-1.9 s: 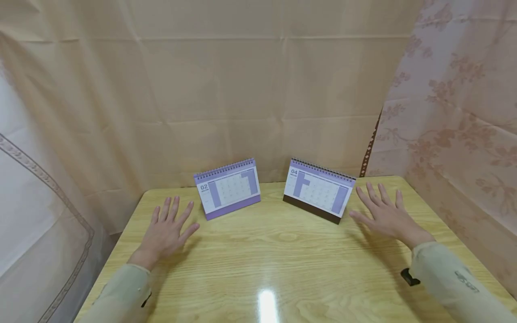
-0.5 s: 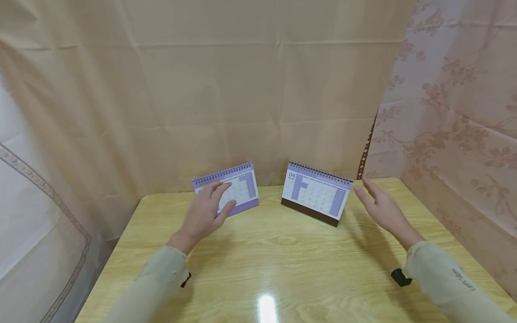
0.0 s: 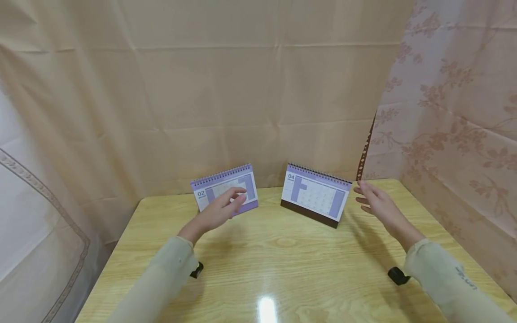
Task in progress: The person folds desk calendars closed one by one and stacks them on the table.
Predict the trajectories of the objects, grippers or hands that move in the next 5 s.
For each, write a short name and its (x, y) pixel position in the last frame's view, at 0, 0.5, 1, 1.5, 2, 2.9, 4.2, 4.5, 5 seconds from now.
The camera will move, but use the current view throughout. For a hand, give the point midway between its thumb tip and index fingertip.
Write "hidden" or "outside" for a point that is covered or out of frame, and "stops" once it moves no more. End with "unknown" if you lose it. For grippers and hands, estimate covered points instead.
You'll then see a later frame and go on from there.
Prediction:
left hand: (248, 194) (258, 196) (269, 177) (285, 166) (292, 162) stops

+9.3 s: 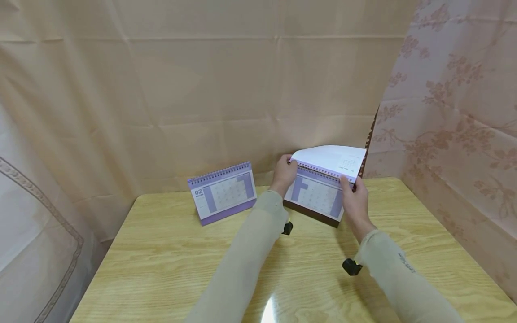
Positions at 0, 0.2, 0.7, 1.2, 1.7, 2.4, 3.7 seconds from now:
left hand: (293, 158) (294, 158) (294, 158) (294, 158) (294, 159) (294, 160) (282, 155)

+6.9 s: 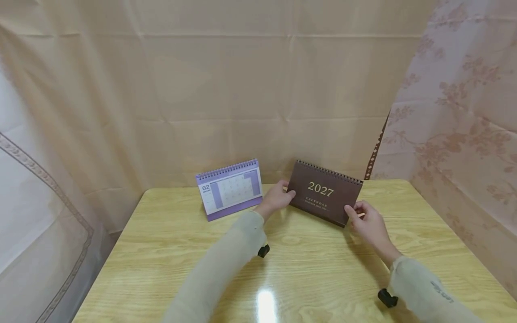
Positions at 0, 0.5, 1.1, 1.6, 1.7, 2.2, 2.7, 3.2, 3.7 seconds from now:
left hand: (293, 189) (295, 190) (293, 182) (298, 183) (298, 183) (298, 184) (297, 184) (298, 181) (294, 179)
right hand: (349, 209) (352, 204) (351, 199) (347, 200) (347, 201) (348, 201) (347, 201) (349, 194) (348, 186)

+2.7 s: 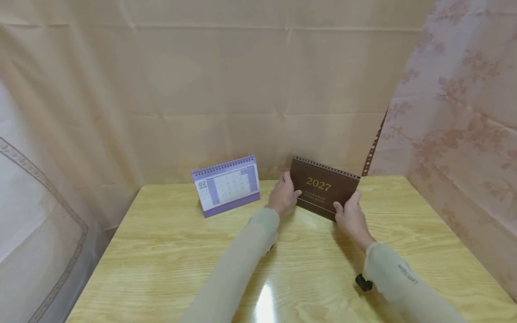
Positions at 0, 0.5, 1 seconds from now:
right hand: (345, 197) (346, 190) (345, 183)

